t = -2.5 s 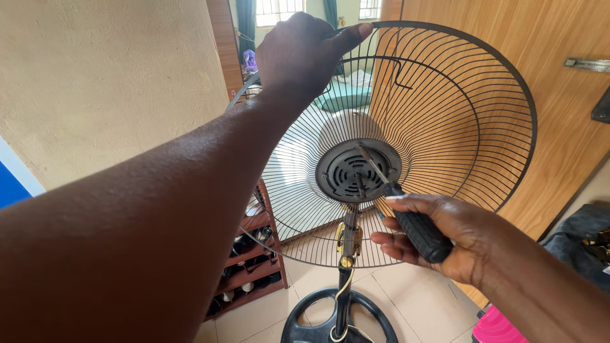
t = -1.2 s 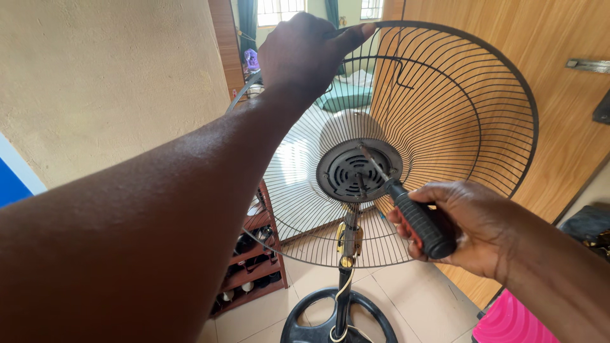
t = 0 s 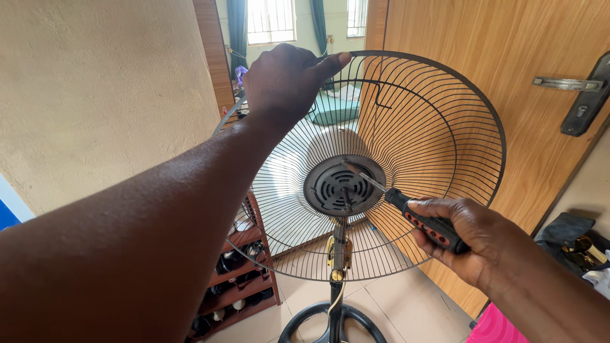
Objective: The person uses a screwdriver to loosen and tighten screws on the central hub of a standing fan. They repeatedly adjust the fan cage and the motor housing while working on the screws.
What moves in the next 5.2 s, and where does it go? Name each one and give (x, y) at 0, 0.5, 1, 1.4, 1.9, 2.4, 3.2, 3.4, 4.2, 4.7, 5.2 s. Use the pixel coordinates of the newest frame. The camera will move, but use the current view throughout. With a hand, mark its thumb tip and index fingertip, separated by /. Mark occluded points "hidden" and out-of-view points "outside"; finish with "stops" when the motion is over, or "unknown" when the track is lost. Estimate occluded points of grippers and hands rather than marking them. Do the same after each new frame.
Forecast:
black and red screwdriver: (408, 207) (401, 205) (398, 209) (396, 218) (400, 206) (400, 210) (401, 204) (401, 204) (400, 204) (399, 210) (400, 210)
right hand: (418, 204)/(418, 209) (417, 199)/(412, 215) (391, 192)/(384, 214) (405, 209)/(401, 227) (398, 214)/(401, 231) (408, 209)/(412, 228) (420, 198)/(413, 210) (412, 199)/(415, 217) (406, 194)/(411, 211) (410, 198)/(397, 214) (398, 204)/(395, 216)

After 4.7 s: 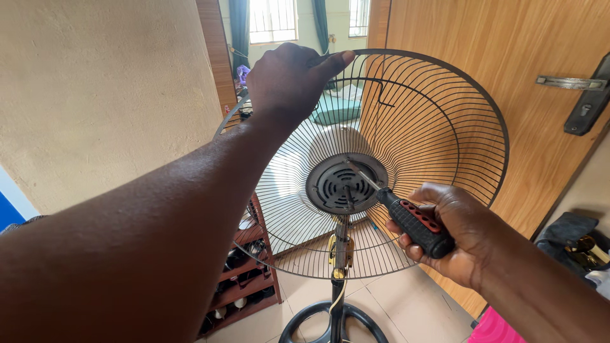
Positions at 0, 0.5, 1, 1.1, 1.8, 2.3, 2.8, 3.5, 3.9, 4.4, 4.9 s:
black and red screwdriver: (399, 209) (400, 208) (399, 209) (402, 210) (399, 201) (402, 202) (397, 210) (394, 208) (398, 203) (403, 204) (406, 195)
right hand: (410, 196)/(397, 212) (398, 203)/(395, 214) (415, 200)/(407, 211) (413, 203)/(404, 218) (405, 184)/(399, 205) (398, 206)/(412, 219) (410, 204)/(403, 219) (387, 200)/(396, 219) (404, 197)/(404, 210) (424, 199)/(412, 212) (417, 201)/(422, 205)

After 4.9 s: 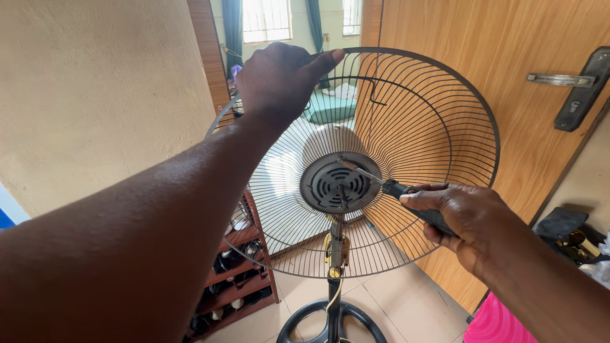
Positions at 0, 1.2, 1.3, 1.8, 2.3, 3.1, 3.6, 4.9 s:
black and red screwdriver: (400, 192) (395, 198) (394, 201) (392, 201) (393, 200) (384, 212) stops
right hand: (411, 199)/(416, 203) (411, 188)/(404, 209) (411, 196)/(405, 209) (399, 191)/(396, 210) (399, 194)/(402, 208) (375, 211)/(385, 224) (381, 200)/(376, 217) (379, 211)/(380, 221)

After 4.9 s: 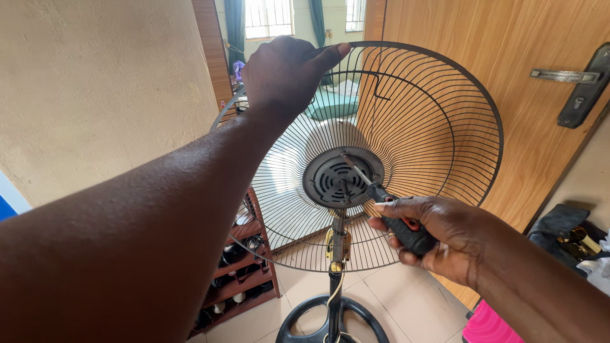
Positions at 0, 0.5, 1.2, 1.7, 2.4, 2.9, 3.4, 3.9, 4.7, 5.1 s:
right hand: (382, 206)/(383, 216) (402, 199)/(392, 210) (410, 199)/(399, 214) (384, 184)/(389, 207) (385, 204)/(383, 213) (404, 203)/(395, 216) (386, 185)/(396, 206) (393, 198)/(398, 213) (394, 196)/(389, 211) (395, 195)/(394, 210)

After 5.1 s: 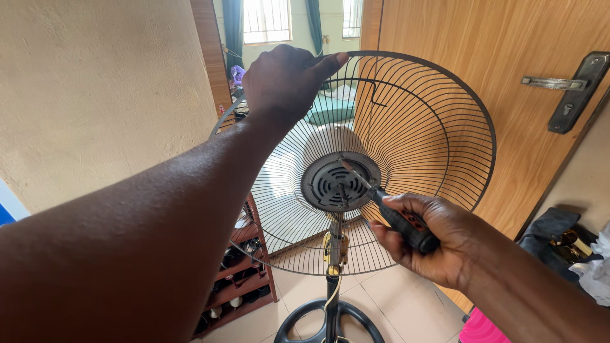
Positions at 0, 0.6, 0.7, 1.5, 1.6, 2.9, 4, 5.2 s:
right hand: (391, 200)/(389, 215) (396, 199)/(396, 214) (391, 200)/(391, 215) (385, 204)/(390, 214) (387, 201)/(387, 214) (401, 207)/(394, 219) (380, 209)/(385, 218) (394, 198)/(393, 211)

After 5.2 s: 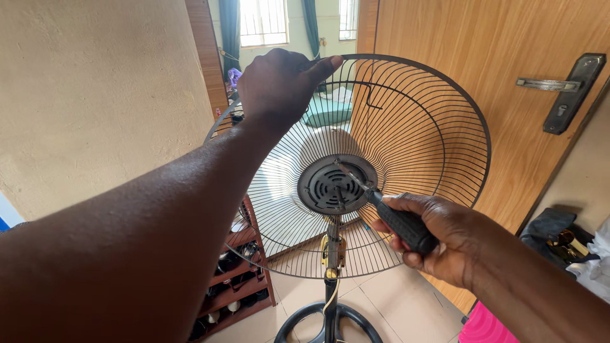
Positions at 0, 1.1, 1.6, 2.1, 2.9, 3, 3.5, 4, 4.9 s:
right hand: (392, 201)/(390, 213) (385, 199)/(386, 215) (389, 211)/(388, 226) (367, 191)/(365, 216) (379, 206)/(380, 219) (381, 188)/(382, 209) (375, 207)/(384, 220) (391, 209)/(378, 224) (399, 202)/(387, 221)

